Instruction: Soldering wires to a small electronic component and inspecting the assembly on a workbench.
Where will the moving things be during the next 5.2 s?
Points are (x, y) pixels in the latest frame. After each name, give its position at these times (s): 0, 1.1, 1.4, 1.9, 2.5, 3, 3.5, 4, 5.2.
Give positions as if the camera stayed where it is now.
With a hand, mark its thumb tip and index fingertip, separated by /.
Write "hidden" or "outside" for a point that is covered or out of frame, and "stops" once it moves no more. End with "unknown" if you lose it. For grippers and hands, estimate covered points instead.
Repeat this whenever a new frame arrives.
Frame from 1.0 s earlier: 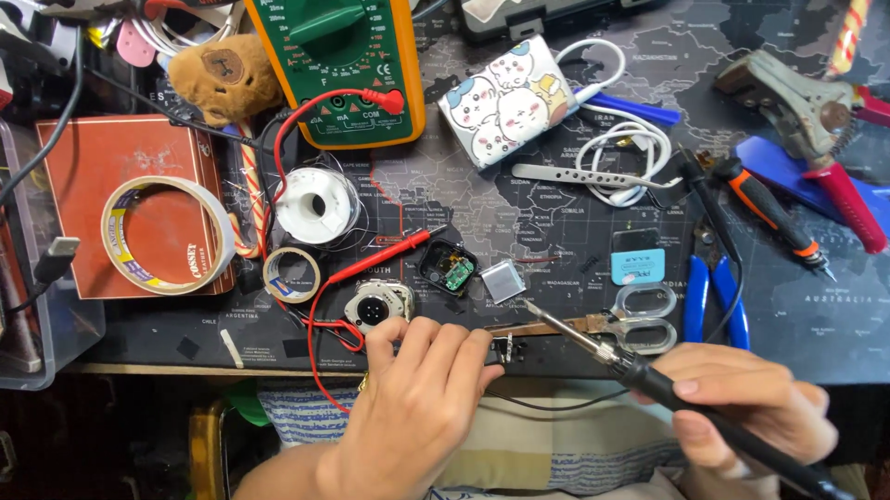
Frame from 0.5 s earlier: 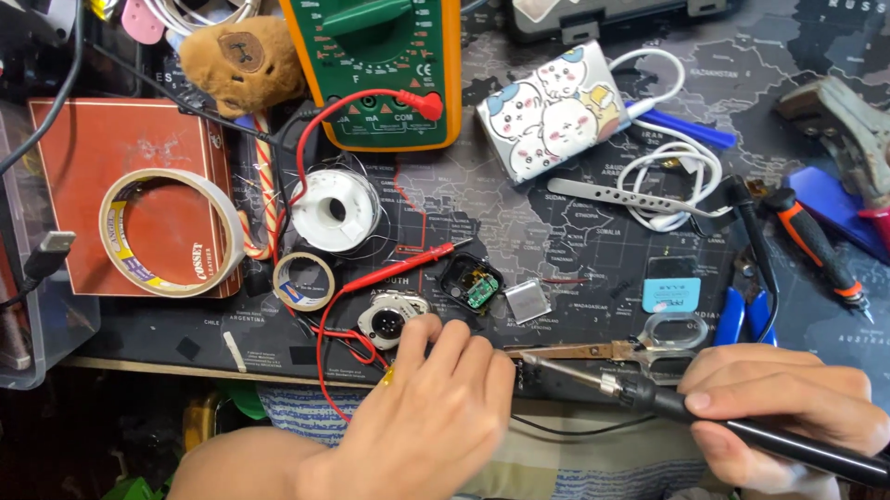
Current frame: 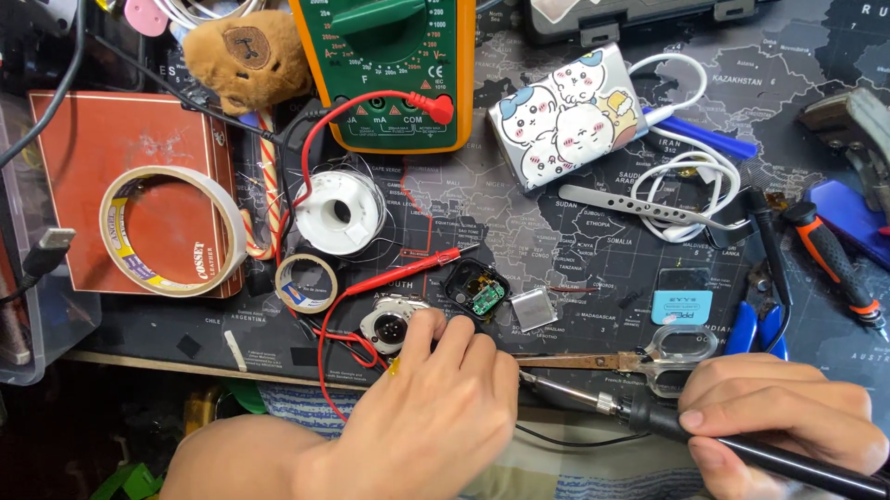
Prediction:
black-handled soldering iron: (702, 435) (661, 428) (645, 435) (641, 440) (643, 438) (647, 443) (652, 443) (655, 448) (647, 453)
left hand: (486, 374)/(478, 395) (478, 367)/(495, 364) (475, 368)/(488, 371) (477, 370)/(484, 376) (488, 375)/(485, 376) (489, 385)/(483, 377) (490, 385)/(483, 381) (503, 371)/(490, 375) (508, 359)/(491, 379)
right hand: (690, 440)/(690, 420) (668, 431)/(678, 432) (658, 459)/(675, 445) (666, 463)/(676, 472) (664, 455)/(679, 449) (659, 464)/(677, 456) (656, 455)/(678, 462) (657, 462)/(679, 467) (650, 466)/(672, 475)

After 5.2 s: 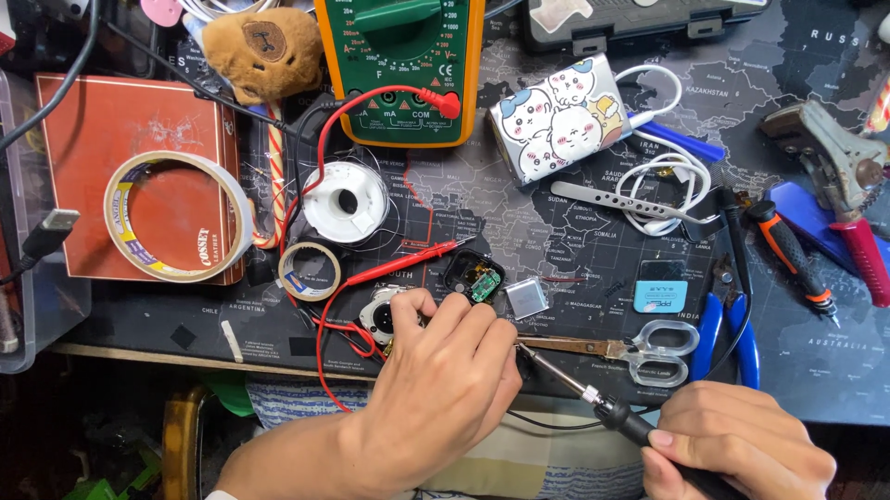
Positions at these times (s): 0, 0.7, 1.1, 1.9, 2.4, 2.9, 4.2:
black-handled soldering iron: (634, 428) (630, 434) (628, 435) (655, 452) (773, 419) (769, 397) outside
thin strand of solder wire: hidden hidden hidden (493, 359) (464, 335) (480, 340) (608, 461)
left hand: (504, 346)/(489, 364) (503, 346)/(490, 367) (500, 347)/(489, 368) (490, 359)/(481, 363) (453, 335)/(451, 339) (476, 349)/(464, 336) (608, 453)/(592, 449)
right hand: (637, 438)/(656, 448) (624, 446)/(648, 454) (619, 451)/(645, 453) (667, 475)/(682, 471) (792, 433)/(817, 431) (799, 421)/(806, 410) outside

